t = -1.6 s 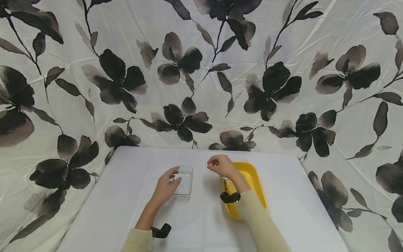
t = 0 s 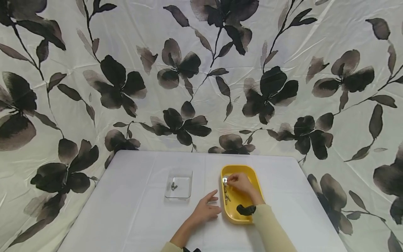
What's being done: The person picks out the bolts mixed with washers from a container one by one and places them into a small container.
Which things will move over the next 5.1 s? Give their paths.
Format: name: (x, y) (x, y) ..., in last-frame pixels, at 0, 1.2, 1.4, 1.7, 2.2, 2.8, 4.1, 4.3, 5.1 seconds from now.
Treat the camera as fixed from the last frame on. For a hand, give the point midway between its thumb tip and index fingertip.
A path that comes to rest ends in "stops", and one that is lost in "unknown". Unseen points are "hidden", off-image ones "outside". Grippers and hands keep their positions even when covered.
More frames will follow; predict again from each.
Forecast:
silver bolt: (225, 190) (225, 190) (225, 190) (225, 190) (226, 187) (232, 183) (228, 171) (223, 169) (206, 167)
left hand: (214, 198) (219, 198) (219, 198) (220, 198) (219, 197) (215, 198) (174, 181) (167, 179) (160, 182)
right hand: (221, 181) (220, 183) (220, 183) (221, 184) (221, 185) (227, 183) (223, 172) (219, 169) (203, 167)

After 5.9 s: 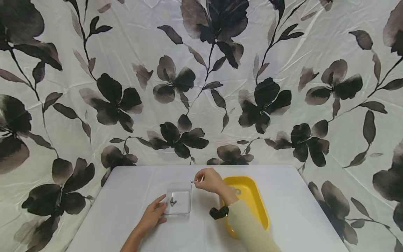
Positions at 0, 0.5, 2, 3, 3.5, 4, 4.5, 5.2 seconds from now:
silver bolt: (194, 181) (184, 184) (187, 199) stops
left hand: (161, 198) (161, 198) (162, 198) (168, 191) (185, 192) (199, 196) (210, 202) (218, 206)
right hand: (190, 181) (181, 184) (177, 188) (196, 182) (208, 182) (216, 183) (221, 187) (221, 195)

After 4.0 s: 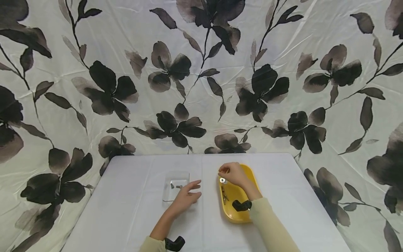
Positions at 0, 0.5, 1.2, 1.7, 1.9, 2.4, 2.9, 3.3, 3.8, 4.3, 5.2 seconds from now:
silver bolt: (223, 190) (223, 190) (223, 190) (223, 189) (225, 188) (226, 187) (226, 186) (226, 184) (228, 175) (221, 170) (203, 170)
left hand: (196, 185) (207, 191) (215, 194) (217, 196) (217, 196) (217, 197) (217, 196) (218, 195) (211, 192) (192, 190) (160, 182)
right hand: (213, 172) (218, 176) (219, 184) (216, 187) (218, 188) (221, 187) (221, 186) (220, 184) (223, 177) (217, 171) (199, 171)

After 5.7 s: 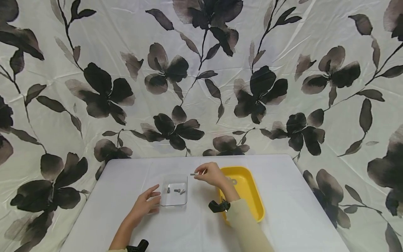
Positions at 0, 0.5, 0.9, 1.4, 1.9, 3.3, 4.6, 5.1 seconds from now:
silver bolt: (193, 174) (185, 179) (181, 181) (176, 184) (177, 197) stops
left hand: (155, 190) (157, 192) (158, 192) (158, 192) (158, 192) (172, 184) (209, 196) (214, 199)
right hand: (189, 175) (181, 179) (177, 182) (172, 185) (170, 185) (203, 177) (217, 194) (219, 196)

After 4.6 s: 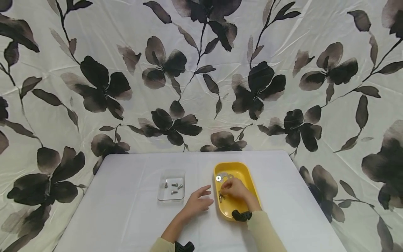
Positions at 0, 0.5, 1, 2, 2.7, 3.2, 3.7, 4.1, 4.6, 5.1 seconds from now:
silver bolt: (222, 196) (222, 196) (222, 194) (223, 190) (217, 177) (200, 171) (188, 172) (181, 171) (177, 172) (175, 174)
left hand: (206, 191) (211, 194) (213, 196) (212, 194) (202, 187) (186, 184) (166, 182) (154, 178) (155, 182) (155, 184)
right hand: (215, 189) (216, 191) (217, 193) (219, 190) (213, 179) (196, 172) (183, 173) (176, 173) (173, 172) (171, 175)

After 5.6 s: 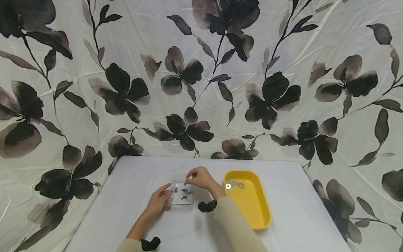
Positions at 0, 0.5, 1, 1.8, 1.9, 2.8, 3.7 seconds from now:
silver bolt: (185, 183) (184, 198) stops
left hand: (166, 186) (166, 187) (170, 180) (201, 186) (202, 186) (222, 201) (223, 203)
right hand: (181, 179) (185, 179) (193, 176) (215, 176) (217, 177) (224, 196) (223, 200)

